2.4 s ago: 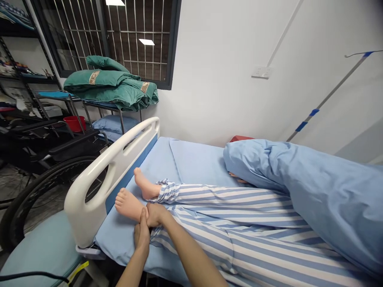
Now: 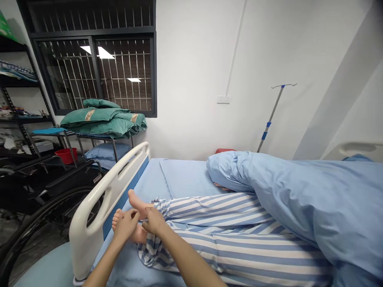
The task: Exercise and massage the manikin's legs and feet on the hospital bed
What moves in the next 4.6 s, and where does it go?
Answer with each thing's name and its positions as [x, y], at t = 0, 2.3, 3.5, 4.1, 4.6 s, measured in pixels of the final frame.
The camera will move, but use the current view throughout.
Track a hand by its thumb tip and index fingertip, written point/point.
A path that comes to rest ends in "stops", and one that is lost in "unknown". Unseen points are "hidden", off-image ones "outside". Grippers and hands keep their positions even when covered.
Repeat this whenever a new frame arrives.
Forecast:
left hand: [136, 213]/[138, 214] [138, 193]/[138, 195] [143, 196]/[138, 199] [137, 197]/[134, 198] unknown
right hand: [144, 224]/[145, 214] [140, 220]/[147, 205] stops

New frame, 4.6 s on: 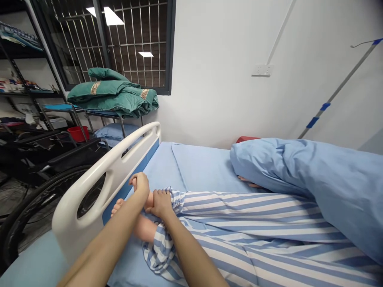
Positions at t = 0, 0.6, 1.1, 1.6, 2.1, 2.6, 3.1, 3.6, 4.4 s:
manikin's left foot: [133, 221] [133, 221] [124, 221] [129, 222] [128, 220] [125, 220] [130, 220] [128, 220] [127, 220]
right hand: [145, 210]/[154, 196] [149, 208]/[154, 195] [135, 236]/[136, 215] [138, 244]/[143, 219] stops

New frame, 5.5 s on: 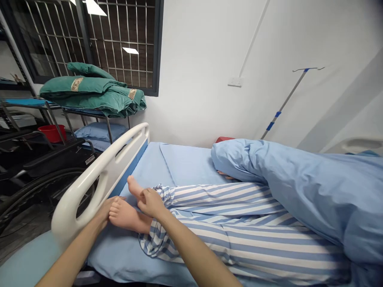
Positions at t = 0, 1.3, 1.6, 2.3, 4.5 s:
left hand: [124, 200]/[127, 202] [140, 187]/[136, 193] unknown
right hand: [141, 204]/[141, 201] [138, 203]/[142, 189] [139, 202]/[142, 190] [140, 202]/[142, 190] [137, 233]/[136, 217]

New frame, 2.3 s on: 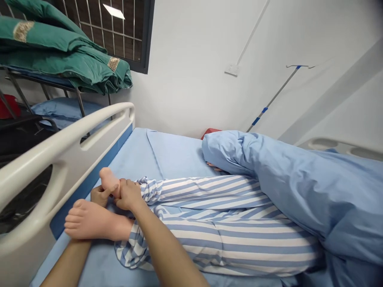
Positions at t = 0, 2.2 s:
manikin's right foot: [110, 181] [118, 190]
left hand: [79, 210]/[83, 202] [93, 225]/[89, 216]
right hand: [117, 200]/[121, 185] [110, 244]/[110, 223]

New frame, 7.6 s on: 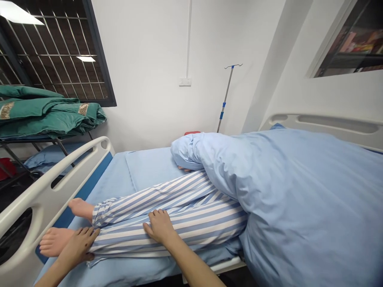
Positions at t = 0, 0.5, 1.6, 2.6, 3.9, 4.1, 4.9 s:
left hand: [90, 251]/[100, 233] [86, 244]/[97, 227] [165, 242]/[162, 218] [156, 233]/[158, 221] [153, 221]/[153, 225] [152, 221]/[152, 225] [146, 230]/[146, 217]
right hand: [145, 225]/[150, 219] [151, 225]/[156, 220] [201, 286]/[189, 279] [159, 227]/[158, 228] [161, 221]/[158, 221] [161, 221]/[157, 221] [164, 220]/[163, 217]

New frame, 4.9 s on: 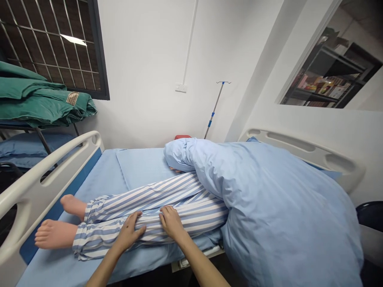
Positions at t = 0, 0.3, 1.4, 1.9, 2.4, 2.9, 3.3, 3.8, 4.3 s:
left hand: [143, 225]/[142, 214] [115, 238]/[113, 215] [91, 246]/[101, 222] [98, 238]/[105, 218] [108, 192]/[109, 196] [124, 183]/[125, 188] [141, 178]/[142, 184] [162, 174]/[163, 180] [177, 173]/[177, 178]
right hand: [161, 215]/[160, 213] [162, 224]/[161, 216] [156, 226]/[156, 217] [152, 221]/[150, 216] [107, 188]/[108, 196] [130, 179]/[129, 186] [146, 175]/[145, 182] [167, 172]/[166, 178] [183, 171]/[182, 176]

